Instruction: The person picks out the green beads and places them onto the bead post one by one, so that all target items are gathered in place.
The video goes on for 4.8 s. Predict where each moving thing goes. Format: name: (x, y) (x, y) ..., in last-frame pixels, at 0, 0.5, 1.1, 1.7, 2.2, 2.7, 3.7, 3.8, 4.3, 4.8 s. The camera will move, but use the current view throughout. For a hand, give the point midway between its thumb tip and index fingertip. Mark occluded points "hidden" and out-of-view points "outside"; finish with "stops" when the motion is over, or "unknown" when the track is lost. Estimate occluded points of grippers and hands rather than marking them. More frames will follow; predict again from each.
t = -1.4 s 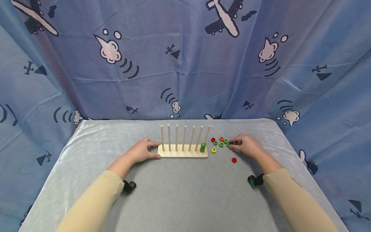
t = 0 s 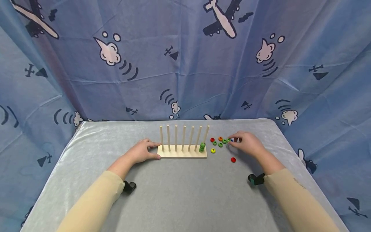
green bead: (229, 140) (226, 138) (223, 131) (215, 126) (211, 124) (209, 125) (206, 132) (206, 133) (205, 138) (203, 142)
right hand: (234, 141) (232, 138) (229, 133) (222, 127) (218, 126) (216, 127) (213, 133) (213, 134) (211, 139) (210, 142)

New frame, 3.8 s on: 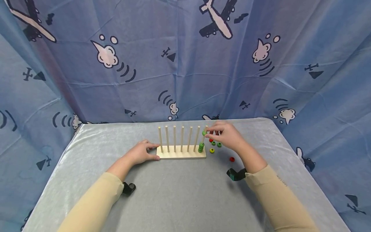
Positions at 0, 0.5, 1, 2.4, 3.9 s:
green bead: (204, 133) (203, 138) (202, 142) stops
right hand: (211, 134) (209, 139) (209, 142) (226, 142) (224, 144)

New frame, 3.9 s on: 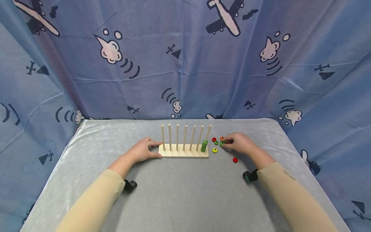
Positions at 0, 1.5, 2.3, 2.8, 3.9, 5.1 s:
green bead: (222, 144) (219, 127) (211, 125) (210, 127) (207, 135) (206, 140)
right hand: (227, 144) (225, 128) (218, 127) (216, 128) (214, 137) (216, 136)

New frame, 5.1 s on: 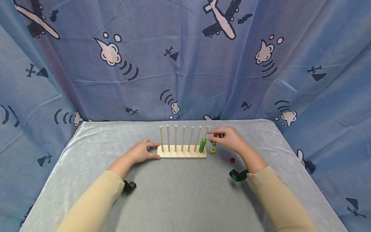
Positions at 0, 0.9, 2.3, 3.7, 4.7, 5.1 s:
green bead: (224, 142) (224, 142) (225, 139) (218, 126) (208, 125) (208, 126)
right hand: (214, 137) (231, 140) (231, 140) (224, 127) (214, 127) (214, 127)

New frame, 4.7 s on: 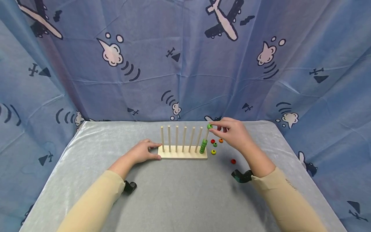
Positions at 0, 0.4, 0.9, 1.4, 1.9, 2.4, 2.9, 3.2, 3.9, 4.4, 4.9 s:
green bead: (209, 126) (209, 127) (207, 131) (205, 138) stops
right hand: (216, 128) (215, 128) (213, 132) (212, 139) (212, 139) (218, 141) (223, 145) (222, 145) (221, 145) (221, 145) (225, 142)

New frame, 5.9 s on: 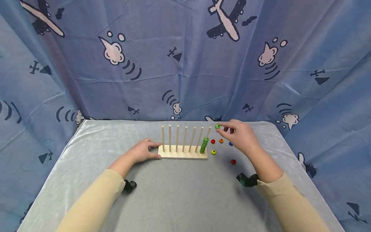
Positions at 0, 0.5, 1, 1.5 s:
green bead: (217, 127) (212, 126) (211, 127) (209, 130)
right hand: (223, 129) (219, 128) (217, 129) (215, 132)

